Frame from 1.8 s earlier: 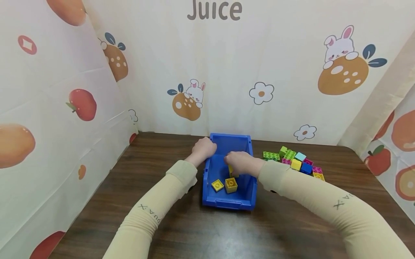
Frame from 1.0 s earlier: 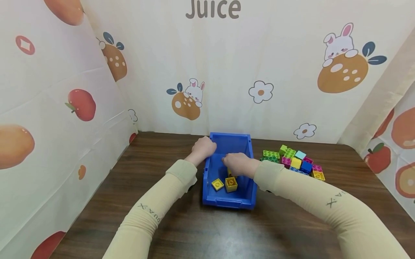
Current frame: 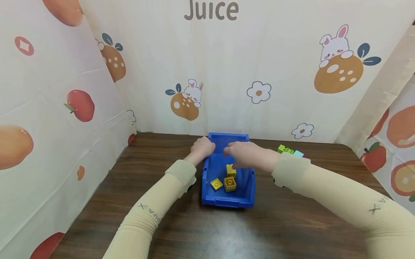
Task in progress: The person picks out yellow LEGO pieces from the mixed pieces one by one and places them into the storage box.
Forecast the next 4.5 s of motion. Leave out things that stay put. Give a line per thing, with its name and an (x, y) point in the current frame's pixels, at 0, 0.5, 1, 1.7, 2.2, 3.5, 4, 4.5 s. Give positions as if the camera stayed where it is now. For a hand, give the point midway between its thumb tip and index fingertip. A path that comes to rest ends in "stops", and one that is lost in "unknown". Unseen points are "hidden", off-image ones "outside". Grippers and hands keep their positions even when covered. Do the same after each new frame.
right hand: (228, 165) (237, 158) (251, 152) (273, 162) (282, 175) (286, 182) stops

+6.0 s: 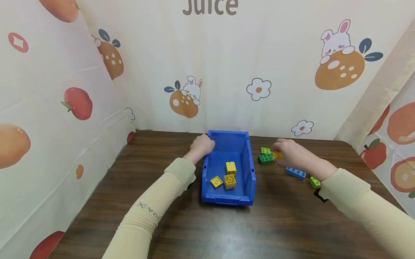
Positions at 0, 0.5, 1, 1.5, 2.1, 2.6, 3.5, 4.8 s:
flat yellow LEGO plate: (278, 155) (267, 147) (249, 150) (235, 156) (227, 161) (223, 166) (221, 171) (225, 174)
right hand: (275, 157) (264, 151) (246, 153) (232, 159) (223, 165) (219, 171) (218, 175) (222, 177)

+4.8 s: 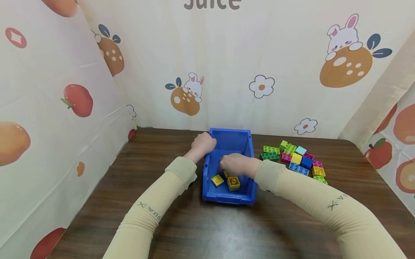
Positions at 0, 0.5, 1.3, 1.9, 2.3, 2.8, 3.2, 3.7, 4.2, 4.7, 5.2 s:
right hand: (223, 175) (222, 175) (228, 164) (248, 150) (264, 145) (289, 143) (303, 148) (301, 153) (298, 156) (295, 159) (294, 158)

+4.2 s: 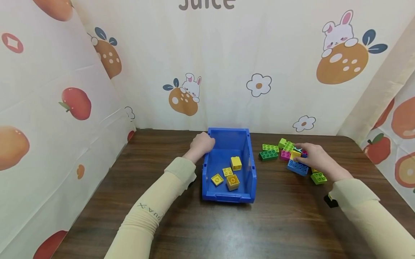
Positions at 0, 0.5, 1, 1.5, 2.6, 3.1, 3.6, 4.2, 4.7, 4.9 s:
notched yellow LEGO piece: (295, 155) (295, 155) (294, 155) (295, 155) (295, 154) (290, 147) (280, 140) (264, 133) (246, 135) (240, 138)
right hand: (296, 153) (293, 156) (293, 156) (294, 155) (296, 152) (291, 146) (279, 138) (261, 133) (244, 133) (237, 136)

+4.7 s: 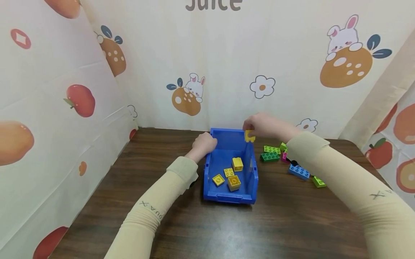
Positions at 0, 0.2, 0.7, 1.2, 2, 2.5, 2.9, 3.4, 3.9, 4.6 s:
notched yellow LEGO piece: (250, 136) (243, 138) (234, 144) (230, 151) (227, 158) stops
right hand: (247, 134) (240, 137) (230, 143) (226, 150) (223, 157) (224, 158) (225, 159) (226, 153) (238, 146) (264, 130)

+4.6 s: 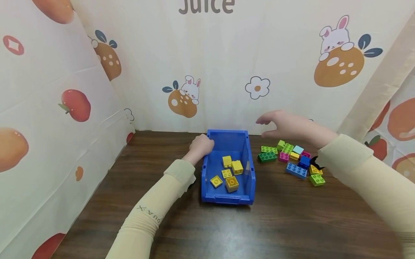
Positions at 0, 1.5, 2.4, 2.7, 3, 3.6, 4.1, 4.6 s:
golden yellow square LEGO piece: (316, 170) (316, 170) (317, 168) (317, 168) (317, 168) (318, 166) (317, 161) (311, 148)
right hand: (259, 131) (308, 154) (316, 170) (316, 170) (317, 170) (318, 168) (315, 162) (308, 150)

